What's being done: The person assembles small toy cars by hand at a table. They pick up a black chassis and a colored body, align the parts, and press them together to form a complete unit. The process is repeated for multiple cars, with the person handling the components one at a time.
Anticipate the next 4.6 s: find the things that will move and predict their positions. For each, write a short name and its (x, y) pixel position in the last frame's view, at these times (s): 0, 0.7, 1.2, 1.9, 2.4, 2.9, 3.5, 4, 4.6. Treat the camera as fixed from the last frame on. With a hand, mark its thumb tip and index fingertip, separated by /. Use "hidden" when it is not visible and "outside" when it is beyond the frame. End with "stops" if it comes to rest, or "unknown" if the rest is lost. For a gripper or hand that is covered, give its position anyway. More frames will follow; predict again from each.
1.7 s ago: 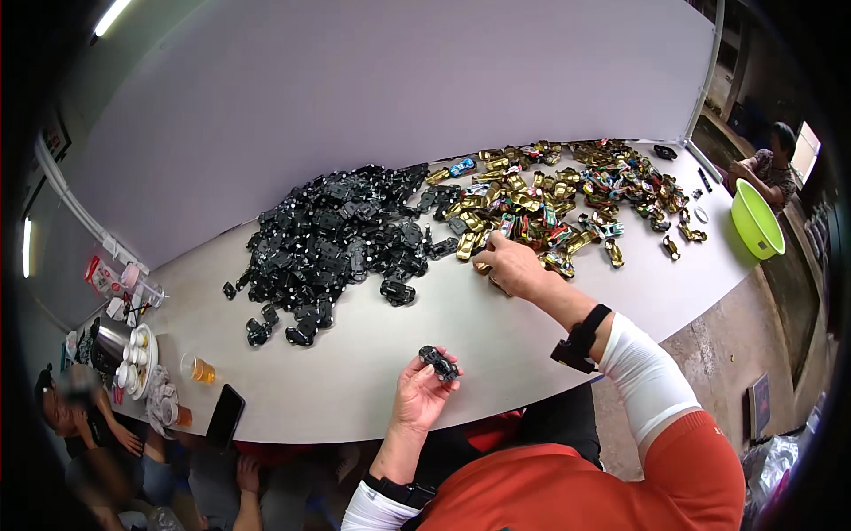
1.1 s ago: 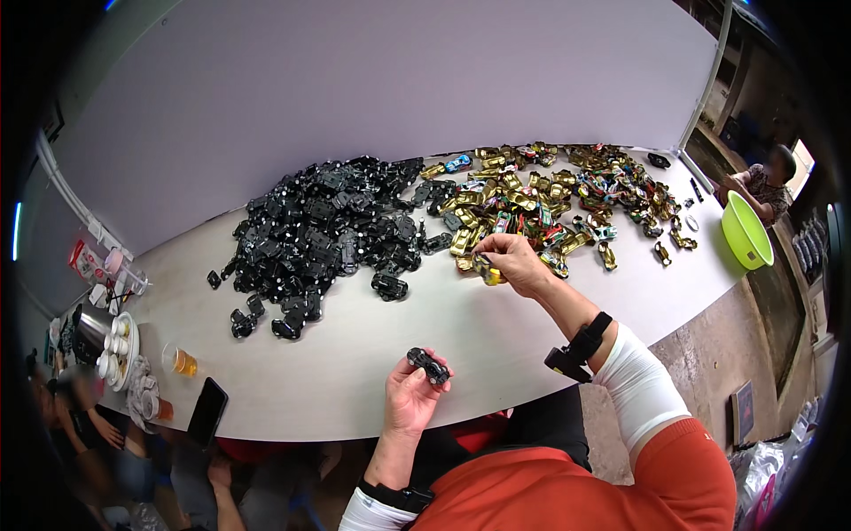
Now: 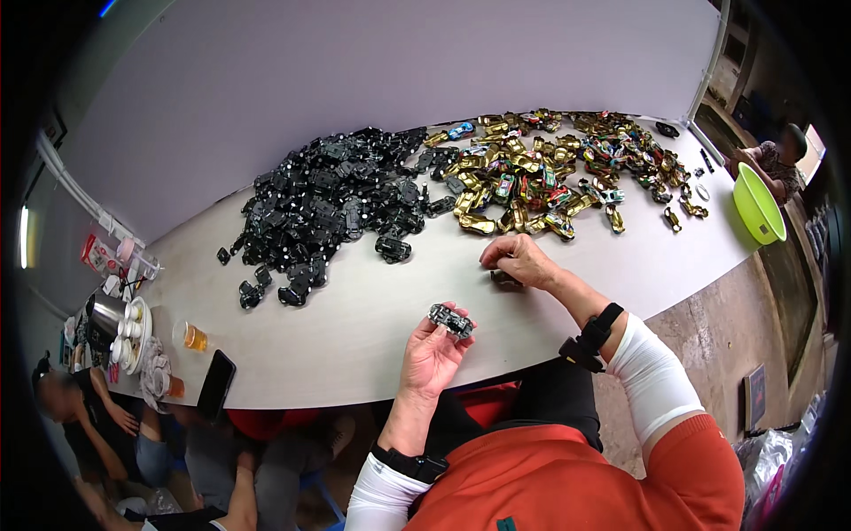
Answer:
black toy car chassis: (451, 321) (450, 328) (450, 329) (448, 330) (450, 330) (453, 334) (461, 338) (465, 344) (465, 345)
gold and yellow car body: (504, 277) (513, 269) (506, 283) (500, 282) (490, 282) (479, 327) (472, 338) stops
left hand: (444, 326)/(450, 305) (441, 331)/(451, 312) (442, 332)/(453, 313) (440, 333)/(453, 315) (444, 337)/(450, 313) (452, 344)/(453, 317) (468, 352)/(465, 325) (476, 360)/(469, 322) (479, 356)/(468, 343)
right hand: (497, 260)/(483, 258) (529, 285)/(506, 272) (504, 279)/(503, 274) (500, 250)/(503, 247) (495, 299)/(489, 280) (483, 343)/(481, 318) (482, 355)/(474, 322) (483, 359)/(470, 326) (482, 354)/(474, 340)

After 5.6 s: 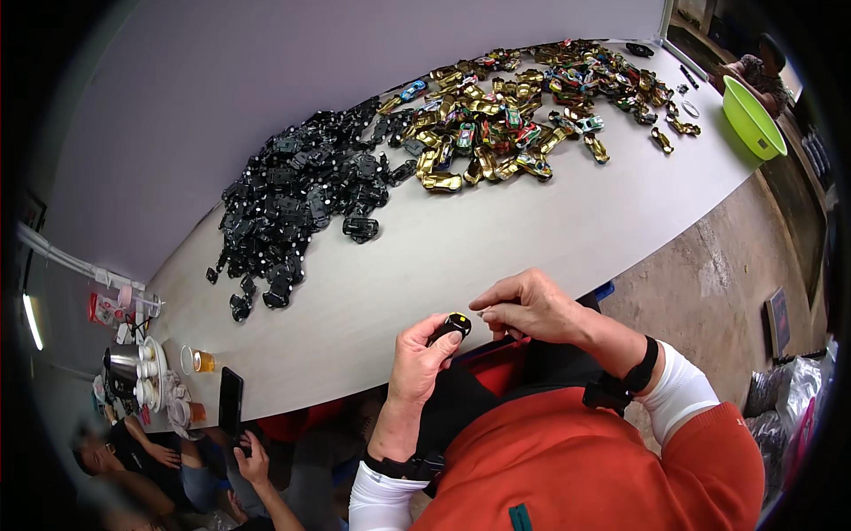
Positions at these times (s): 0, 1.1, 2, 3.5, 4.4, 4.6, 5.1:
black toy car chassis: (449, 329) (425, 317) (460, 325) hidden hidden hidden hidden
gold and yellow car body: (456, 321) (438, 312) (462, 315) hidden hidden hidden hidden
black toy car chassis: (360, 228) (360, 228) (360, 228) (360, 228) (364, 227) (370, 228) (428, 281)
gold and green car body: (535, 166) (535, 166) (535, 166) (535, 166) (533, 192) (519, 212) (459, 288)
left hand: (461, 332)/(463, 319) (432, 313)/(426, 300) (465, 331)/(458, 308) (503, 355)/(490, 333) (369, 232)/(347, 219) (376, 236)/(363, 220) (434, 288)/(429, 266)
right hand: (487, 312)/(474, 307) (479, 302)/(469, 302) (473, 312)/(465, 314) (544, 186)/(551, 175) (533, 205)/(535, 185) (526, 223)/(524, 206) (469, 301)/(455, 289)

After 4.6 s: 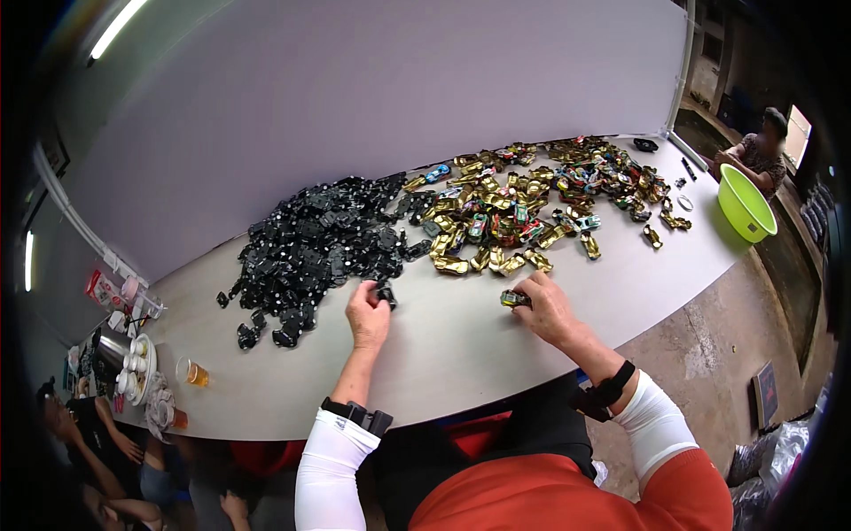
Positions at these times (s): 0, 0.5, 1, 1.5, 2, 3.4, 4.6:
black toy car chassis: (383, 293) (430, 348) (423, 364) (429, 365) (435, 373) (449, 376) (450, 379)
gold and green car body: (515, 299) (454, 358) (453, 354) (446, 364) (442, 372) (455, 375) (451, 368)
left hand: (387, 301)/(378, 285) (434, 355)/(432, 336) (415, 364)/(420, 345) (434, 374)/(433, 351) (445, 387)/(437, 360) (455, 393)/(453, 359) (444, 363)/(442, 361)
right hand: (520, 309)/(520, 294) (462, 369)/(451, 358) (454, 368)/(454, 350) (453, 378)/(455, 353) (452, 389)/(441, 356) (461, 399)/(460, 363) (457, 382)/(457, 368)

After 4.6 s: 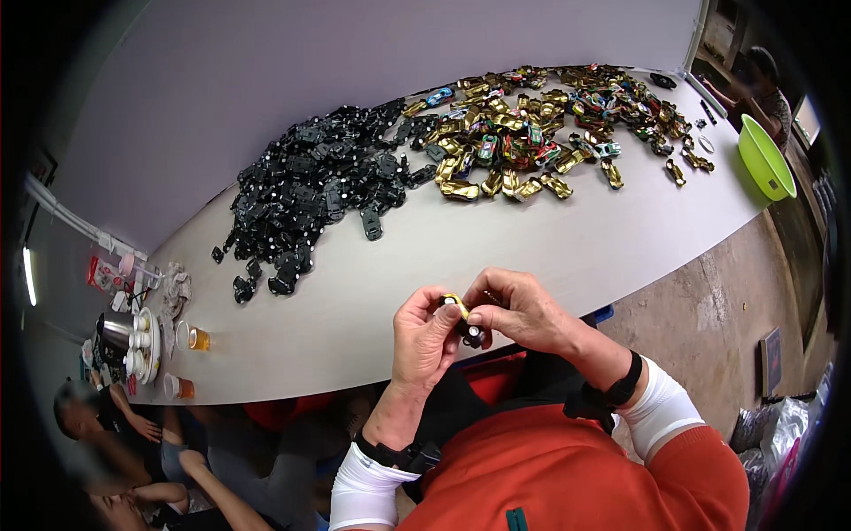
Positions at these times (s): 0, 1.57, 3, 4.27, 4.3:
black toy car chassis: (461, 323) (445, 308) (459, 335) (477, 363) (483, 383)
gold and green car body: (461, 309) (456, 304) (468, 330) (488, 360) (494, 381)
small black-handled pry tool: hidden (494, 319) (496, 319) (539, 303) (548, 294)
left hand: (453, 303)/(451, 300) (438, 301)/(437, 303) (477, 343)/(477, 332) (487, 379)/(494, 368) (491, 394)/(498, 382)
right hand: (469, 325)/(469, 308) (484, 299)/(472, 295) (478, 332)/(479, 323) (520, 286)/(513, 294) (532, 272)/(524, 279)

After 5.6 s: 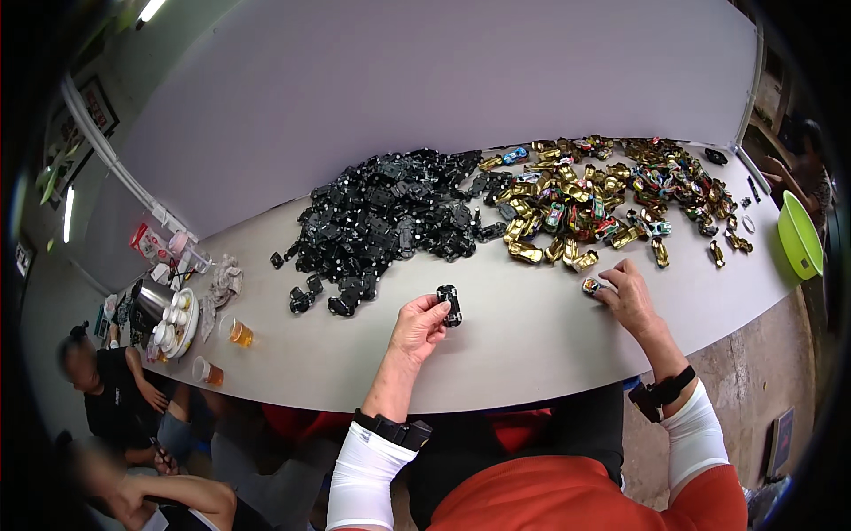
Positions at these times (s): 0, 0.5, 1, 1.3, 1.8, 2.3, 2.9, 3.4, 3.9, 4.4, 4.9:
black toy car chassis: (449, 305) (516, 322) (492, 341) (491, 346) (505, 352) (489, 354) (503, 357) (501, 367) (515, 380) (504, 355) (514, 350)
gold car body with multicolor print: (594, 287) (533, 339) (522, 350) (537, 336) (562, 316) (522, 346) (521, 352) (507, 366) (517, 375) (512, 354) (521, 348)
left hand: (450, 302)/(449, 298) (514, 328)/(512, 318) (477, 346)/(490, 326) (469, 344)/(489, 331) (490, 353)/(497, 336) (477, 355)/(486, 335) (500, 366)/(500, 341) (505, 380)/(503, 351) (520, 392)/(518, 360) (495, 353)/(494, 343) (503, 348)/(491, 346)
right hand: (601, 293)/(603, 278) (536, 350)/(530, 335) (521, 352)/(514, 350) (537, 338)/(534, 330) (565, 302)/(580, 288) (526, 345)/(525, 325) (520, 360)/(525, 334) (511, 377)/(503, 348) (524, 382)/(517, 358) (530, 356)/(522, 351) (532, 347)/(527, 335)

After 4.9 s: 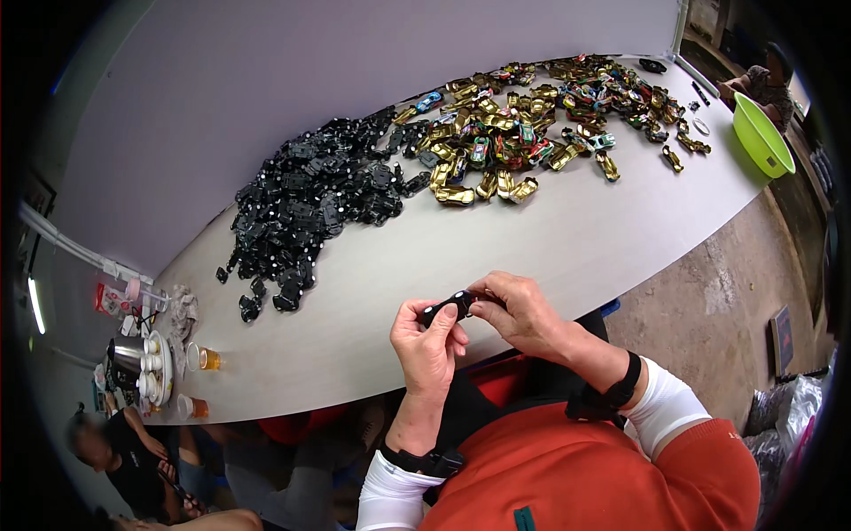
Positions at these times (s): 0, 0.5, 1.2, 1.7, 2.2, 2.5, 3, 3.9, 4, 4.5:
black toy car chassis: (447, 309) (447, 313) (441, 306) (459, 330) (451, 328) (460, 327) (459, 328) hidden hidden hidden
gold car body with multicolor print: (457, 304) (458, 308) (462, 316) (465, 322) (457, 320) (465, 319) (464, 320) hidden hidden hidden
gold toy car body: (523, 190) (523, 190) (523, 190) (523, 190) (523, 190) (523, 190) (523, 190) (523, 190) (518, 187) (527, 209)
small black-handled pry tool: hidden (495, 340) (497, 320) (499, 305) hidden hidden hidden hidden hidden hidden
left hand: (447, 306)/(435, 307) (448, 308)/(434, 308) (438, 307)/(437, 300) (470, 328)/(471, 317) (456, 323)/(457, 312) (465, 330)/(468, 316) (464, 328)/(464, 314) (492, 403)/(494, 379) (456, 378)/(457, 356) (387, 235)/(388, 204)
right hand: (478, 298)/(470, 286) (475, 315)/(472, 310) (486, 314)/(479, 311) (474, 323)/(480, 318) (483, 314)/(479, 307) (478, 322)/(468, 316) (477, 316)/(466, 311) (532, 199)/(525, 190) (533, 196)/(531, 190) (532, 224)/(538, 203)

